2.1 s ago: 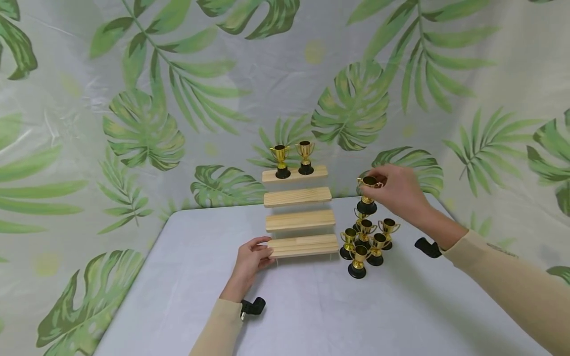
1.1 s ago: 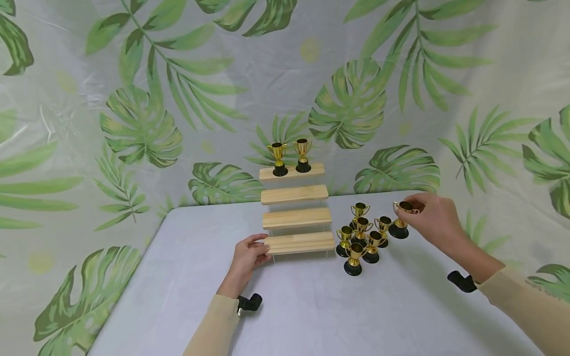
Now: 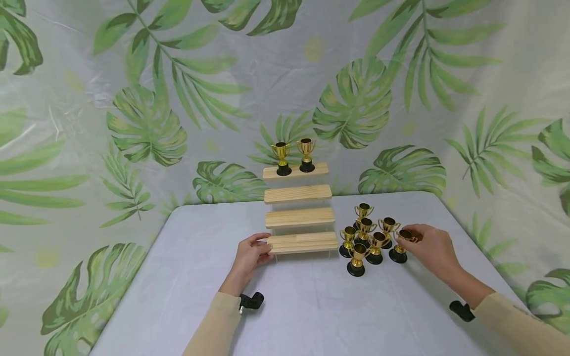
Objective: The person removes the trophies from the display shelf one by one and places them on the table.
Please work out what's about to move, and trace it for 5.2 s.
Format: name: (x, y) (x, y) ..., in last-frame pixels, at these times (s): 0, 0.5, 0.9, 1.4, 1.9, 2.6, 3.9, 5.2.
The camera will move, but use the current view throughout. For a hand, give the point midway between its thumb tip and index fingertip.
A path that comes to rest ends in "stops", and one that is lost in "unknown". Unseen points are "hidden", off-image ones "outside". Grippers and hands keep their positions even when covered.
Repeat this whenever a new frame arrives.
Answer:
right hand: (401, 235) (400, 237) (401, 235) (404, 234) (412, 223) (390, 199) (330, 157) (303, 144)

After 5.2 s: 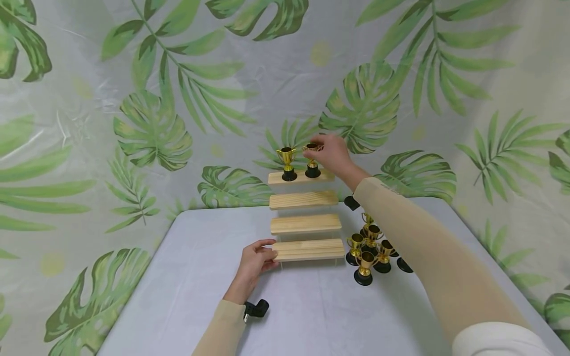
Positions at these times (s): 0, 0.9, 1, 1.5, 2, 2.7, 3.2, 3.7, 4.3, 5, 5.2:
small gold trophy with black base: (313, 161) (314, 161) (316, 160) (323, 159) (330, 163) (372, 193) (401, 221) (411, 246) (411, 268) (408, 275) (408, 275)
right hand: (309, 149) (312, 150) (313, 149) (320, 148) (327, 153) (371, 181) (400, 211) (410, 234) (411, 256) (407, 263) (408, 264)

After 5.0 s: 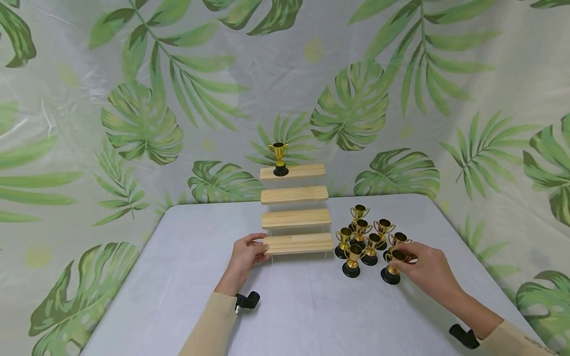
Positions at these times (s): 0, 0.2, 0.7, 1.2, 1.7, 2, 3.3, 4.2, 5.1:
right hand: (393, 256) (394, 256) (394, 255) (397, 253) (403, 243) (400, 230) (347, 184) (294, 151) (278, 147)

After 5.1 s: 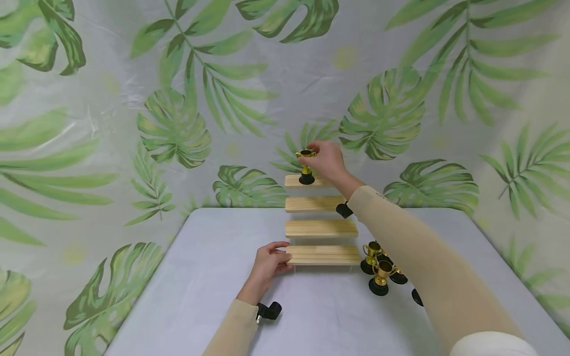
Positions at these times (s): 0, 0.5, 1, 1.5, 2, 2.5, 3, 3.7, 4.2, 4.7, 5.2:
small gold trophy with black base: (306, 167) (306, 167) (307, 167) (314, 166) (325, 167) (338, 175) (355, 188) (386, 216) (411, 246) (412, 274) (407, 288)
right hand: (305, 154) (305, 156) (305, 157) (311, 155) (323, 156) (337, 164) (353, 177) (387, 203) (410, 233) (414, 261) (408, 277)

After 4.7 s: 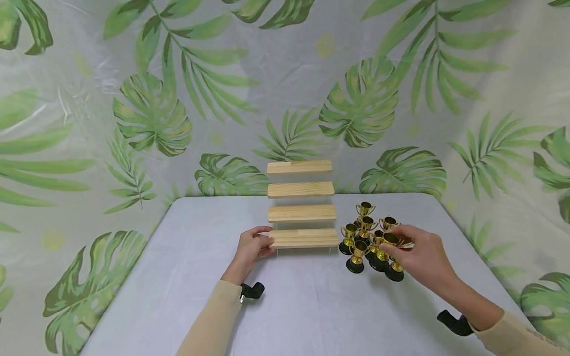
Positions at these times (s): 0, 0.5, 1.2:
small gold trophy with black base: (384, 253) (380, 266) (375, 277)
right hand: (386, 240) (380, 256) (375, 267)

